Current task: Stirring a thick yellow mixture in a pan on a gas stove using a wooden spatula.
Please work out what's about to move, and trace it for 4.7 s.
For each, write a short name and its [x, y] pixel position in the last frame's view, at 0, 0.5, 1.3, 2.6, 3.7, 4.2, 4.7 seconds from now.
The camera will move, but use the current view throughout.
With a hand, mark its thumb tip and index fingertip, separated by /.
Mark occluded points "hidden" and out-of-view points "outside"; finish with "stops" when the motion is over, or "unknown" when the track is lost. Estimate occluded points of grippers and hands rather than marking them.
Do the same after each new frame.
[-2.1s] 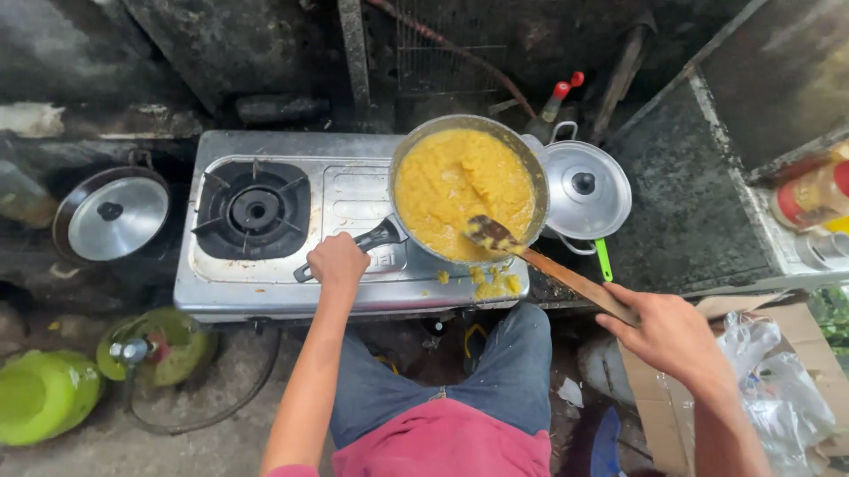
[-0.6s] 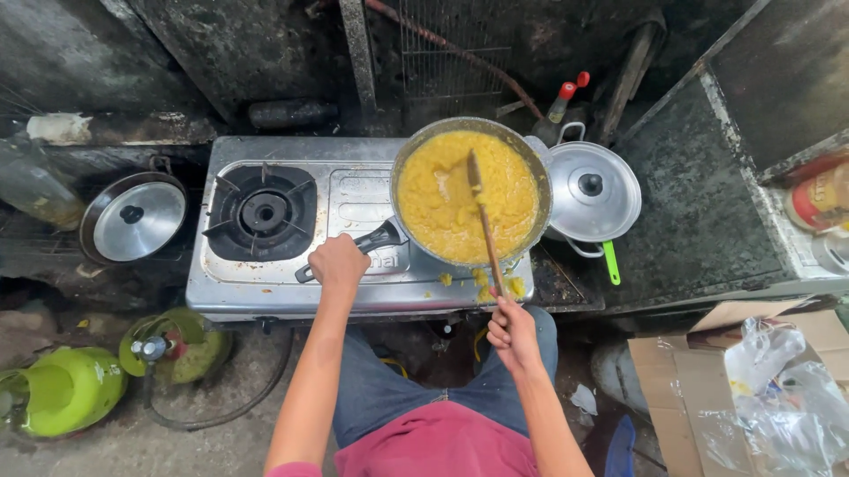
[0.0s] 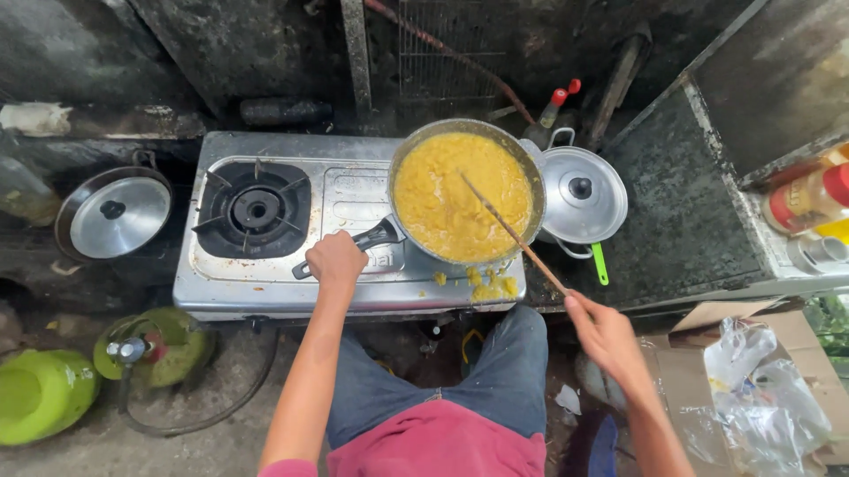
wooden spatula: [517, 238] [484, 272] [482, 232] [456, 240] [544, 206] [541, 199] [566, 195]
right hand: [570, 300]/[566, 296] [498, 304]/[518, 284] [502, 294]/[494, 293] [485, 293]/[481, 293] [561, 231]/[579, 221] [576, 227]/[589, 222] [659, 221]/[655, 247]

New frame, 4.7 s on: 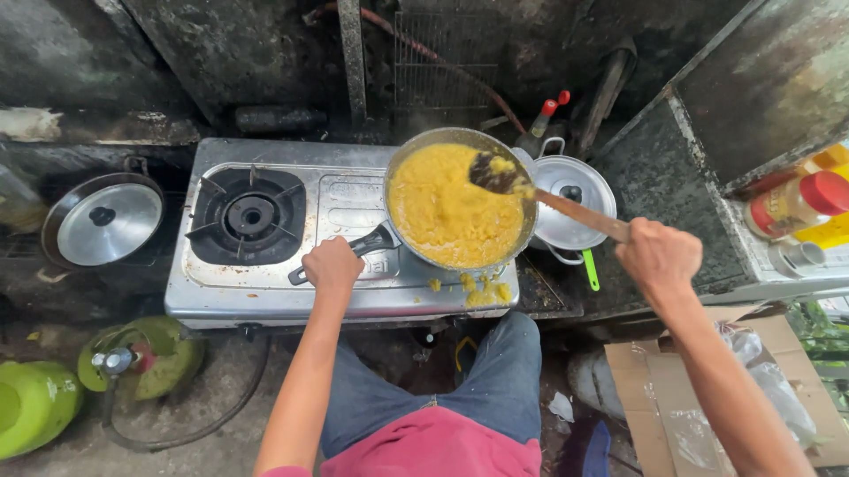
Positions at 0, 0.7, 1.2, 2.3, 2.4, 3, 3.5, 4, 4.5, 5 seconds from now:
wooden spatula: [557, 204] [516, 203] [579, 190] [545, 227] [564, 211] [519, 228] [534, 234] [576, 209] [517, 261] [468, 244]
right hand: [646, 229]/[644, 255] [572, 213]/[577, 218] [667, 207]/[668, 215] [619, 266]/[622, 257] [637, 246]/[636, 242] [553, 257]/[565, 252] [605, 263]/[606, 262] [641, 213]/[643, 220] [557, 282]/[565, 271] [501, 298]/[507, 306]

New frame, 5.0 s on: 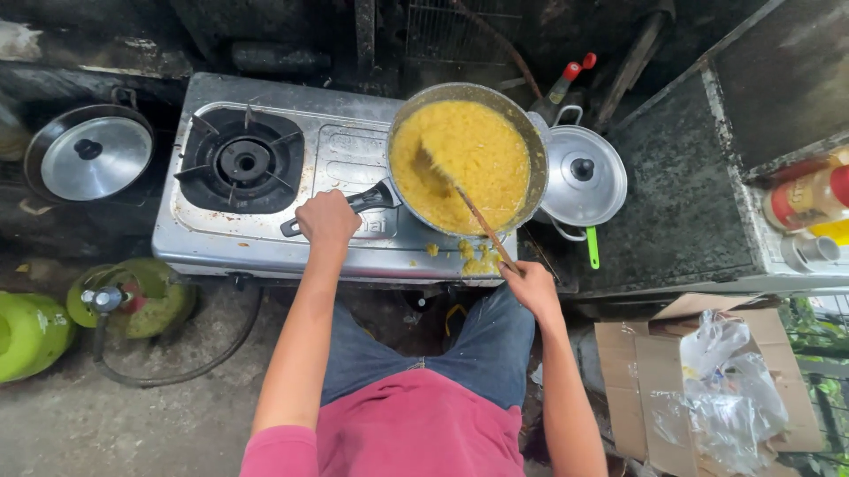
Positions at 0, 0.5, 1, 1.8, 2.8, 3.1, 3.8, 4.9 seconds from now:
wooden spatula: [471, 208] [546, 205] [528, 231] [467, 204] [445, 209] [475, 208] [548, 209] [569, 223]
right hand: [499, 266]/[504, 275] [584, 250]/[603, 259] [559, 259]/[584, 253] [485, 259]/[478, 281] [461, 256]/[467, 263] [488, 257]/[465, 272] [583, 269]/[600, 277] [599, 269]/[620, 265]

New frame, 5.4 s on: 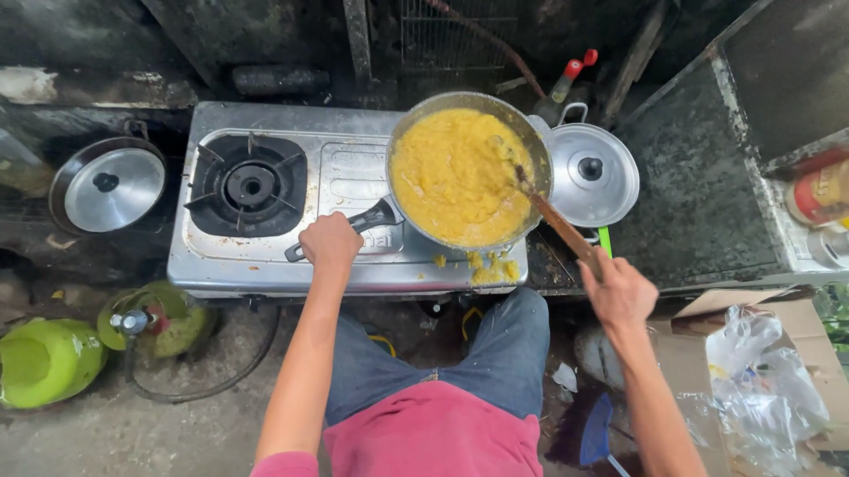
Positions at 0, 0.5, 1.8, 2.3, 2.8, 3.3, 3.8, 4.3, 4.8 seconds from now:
wooden spatula: [554, 219] [553, 219] [550, 211] [559, 239] [489, 218] [558, 249] [462, 226] [503, 232] [520, 245]
right hand: [583, 264]/[597, 251] [572, 256]/[589, 253] [603, 265]/[615, 249] [599, 259]/[609, 248] [531, 263]/[527, 284] [604, 287]/[624, 274] [481, 267]/[491, 267] [541, 284]/[517, 304] [548, 284]/[559, 274]

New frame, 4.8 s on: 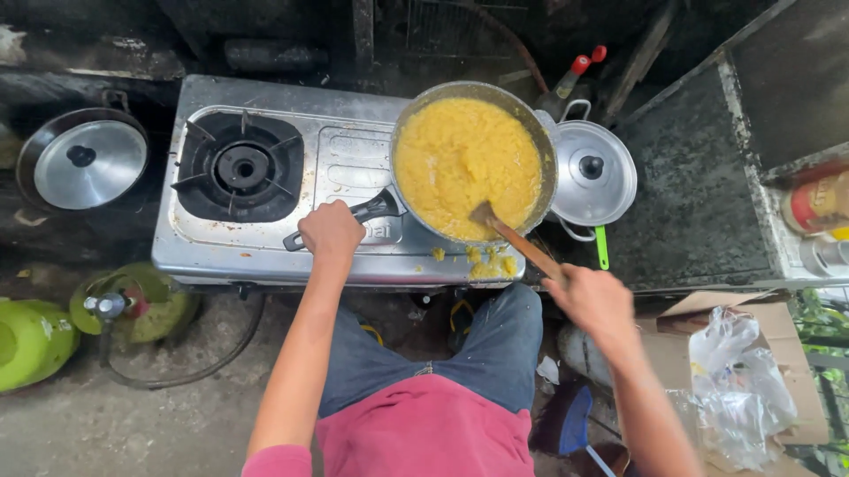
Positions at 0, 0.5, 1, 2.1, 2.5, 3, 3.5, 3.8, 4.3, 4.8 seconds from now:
wooden spatula: [521, 244] [499, 221] [504, 218] [522, 206] [536, 193] [519, 222] [519, 209] [554, 198] [523, 232] [569, 175]
right hand: [548, 284]/[559, 273] [506, 256]/[521, 256] [508, 273]/[526, 266] [534, 246]/[549, 235] [567, 256]/[581, 241] [535, 258]/[548, 244] [561, 270]/[573, 252] [579, 247]/[596, 239] [548, 265]/[555, 246] [613, 222]/[626, 218]

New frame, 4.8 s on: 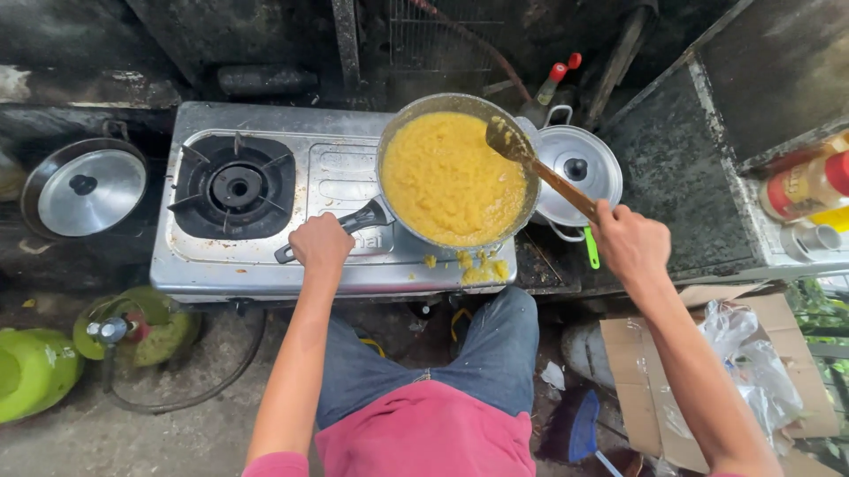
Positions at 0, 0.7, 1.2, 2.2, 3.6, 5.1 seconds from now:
wooden spatula: [548, 175] [478, 239] [460, 231] [561, 227] [487, 219] [466, 222]
right hand: [594, 219]/[605, 213] [497, 273]/[505, 255] [469, 274]/[478, 270] [602, 266]/[624, 258] [512, 255]/[505, 283] [485, 267]/[463, 279]

